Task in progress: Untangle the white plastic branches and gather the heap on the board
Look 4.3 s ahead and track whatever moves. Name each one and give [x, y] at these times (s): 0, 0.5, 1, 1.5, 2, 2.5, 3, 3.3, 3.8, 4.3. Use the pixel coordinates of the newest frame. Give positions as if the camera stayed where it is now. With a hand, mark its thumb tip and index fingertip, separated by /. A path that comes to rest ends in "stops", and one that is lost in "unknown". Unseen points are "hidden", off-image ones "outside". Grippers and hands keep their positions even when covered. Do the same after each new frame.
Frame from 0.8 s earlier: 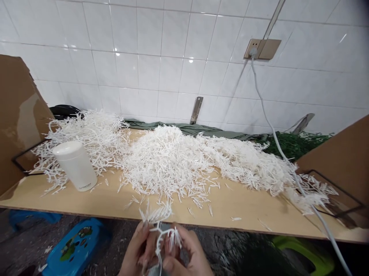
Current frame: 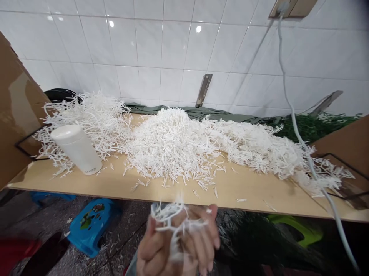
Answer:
white plastic branch: [172, 224] [158, 210] [155, 211] [154, 220] [165, 219] [158, 222] [148, 229] [148, 223] [147, 214] [147, 211]
left hand: [152, 210]/[143, 252] [144, 202]/[138, 238] [141, 203]/[134, 240] [143, 211]/[132, 253] [146, 215]/[143, 252] [126, 229]/[131, 263] [128, 231]/[118, 274] [131, 223]/[119, 267] [135, 209]/[120, 249] [143, 210]/[131, 248]
right hand: [212, 215]/[203, 240] [234, 222]/[212, 241] [184, 202]/[174, 211] [170, 215]/[169, 237] [188, 206]/[191, 225] [180, 211]/[180, 231] [200, 215]/[199, 241] [185, 203]/[189, 206] [183, 202]/[190, 208] [182, 194]/[178, 203]

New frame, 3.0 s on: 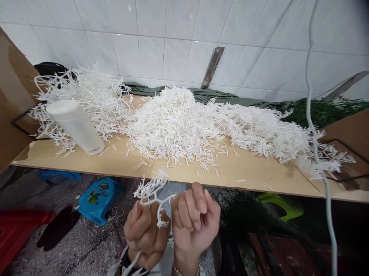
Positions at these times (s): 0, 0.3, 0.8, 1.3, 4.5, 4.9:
white plastic branch: [155, 201] [154, 196] [153, 188] [153, 186] [174, 217] [178, 210]
left hand: [136, 202]/[128, 237] [138, 196]/[128, 232] [141, 184]/[129, 217] [150, 185]/[139, 217] unknown
right hand: [207, 189]/[206, 212] [191, 179]/[194, 182] [189, 179]/[194, 184] [187, 171]/[183, 179] [180, 212]/[173, 181] [181, 197]/[180, 197]

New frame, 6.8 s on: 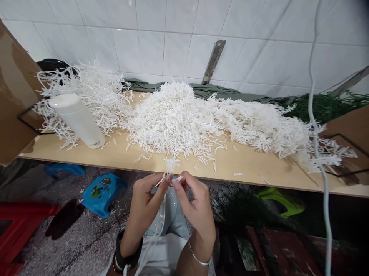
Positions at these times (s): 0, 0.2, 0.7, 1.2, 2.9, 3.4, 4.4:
white plastic branch: [167, 190] [169, 190] [187, 205] [149, 191] hidden [120, 183] [140, 189]
left hand: [168, 177]/[162, 196] [168, 178]/[164, 197] [186, 214]/[176, 234] [149, 190]/[151, 215] unknown
right hand: [172, 184]/[178, 190] [180, 185]/[184, 200] [222, 189]/[214, 210] [251, 168]/[238, 151] [219, 151]/[213, 174] [188, 120]/[190, 118] [157, 144]/[156, 147]

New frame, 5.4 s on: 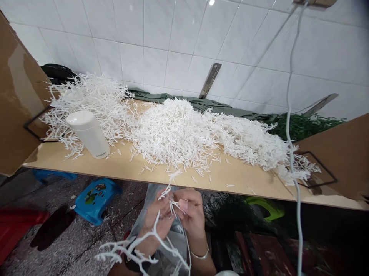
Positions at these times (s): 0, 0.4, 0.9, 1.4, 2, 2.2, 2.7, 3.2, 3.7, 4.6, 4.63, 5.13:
white plastic branch: [158, 230] [154, 221] [160, 203] [158, 201] [162, 201] [162, 200] [166, 216] [158, 212] [163, 207] [162, 211] [163, 212] [167, 212]
right hand: [182, 198]/[185, 215] [200, 165]/[197, 176] [179, 163]/[170, 157] [177, 157]/[175, 171] [185, 149]/[181, 164] [189, 147]/[182, 159] [223, 143]/[216, 156] [218, 138]/[212, 146] [203, 142]/[200, 141] [184, 156]/[176, 157] [182, 162]/[173, 160] [177, 160]/[177, 171]

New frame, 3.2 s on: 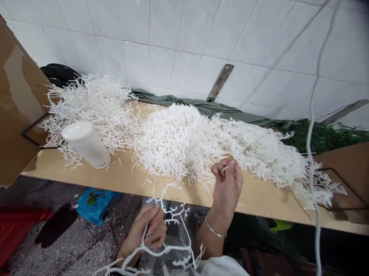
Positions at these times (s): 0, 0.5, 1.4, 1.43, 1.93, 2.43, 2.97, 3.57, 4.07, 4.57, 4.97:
white plastic branch: [159, 238] [165, 230] [164, 235] [165, 236] [169, 240] [179, 248] [172, 241] [121, 198] [70, 98] [60, 103] [52, 107]
left hand: [158, 205]/[148, 228] [163, 198]/[154, 219] [165, 203]/[158, 225] [166, 204]/[159, 226] [170, 206]/[166, 231] [172, 215]/[166, 240] [169, 210]/[163, 233] [119, 162]/[123, 152] [95, 70]/[90, 91] [114, 84]/[98, 58] [139, 175]/[128, 159]
right hand: [231, 160]/[223, 166] [212, 160]/[209, 157] [191, 182]/[181, 178] [189, 191]/[178, 182] [182, 185]/[182, 196] [294, 181]/[270, 190] [222, 167]/[224, 169] [208, 179]/[205, 176] [211, 181]/[210, 177] [206, 183]/[204, 177] [182, 128]/[184, 104]

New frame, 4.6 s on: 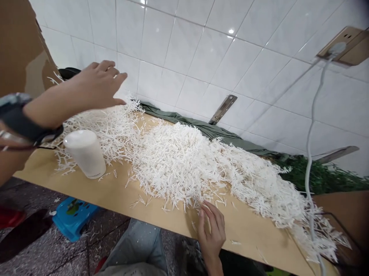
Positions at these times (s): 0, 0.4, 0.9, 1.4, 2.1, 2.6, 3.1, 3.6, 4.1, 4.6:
white plastic branch: [71, 109] [62, 113] stops
left hand: [128, 101]/[118, 74] [134, 194]/[126, 175] [143, 192]/[135, 176] [146, 193]/[138, 177] [144, 191]/[135, 176] [143, 191]/[128, 175] [136, 190]/[128, 174] [138, 189]/[129, 174] [139, 190]/[130, 175] [149, 192]/[129, 174]
right hand: [203, 213]/[201, 206] [185, 149]/[190, 127] [173, 147]/[176, 132] [180, 138]/[181, 121] [165, 155]/[164, 138] [153, 169]/[148, 152] [144, 192]/[137, 177] [148, 183]/[138, 168] [148, 175]/[139, 169] [149, 167]/[142, 161]

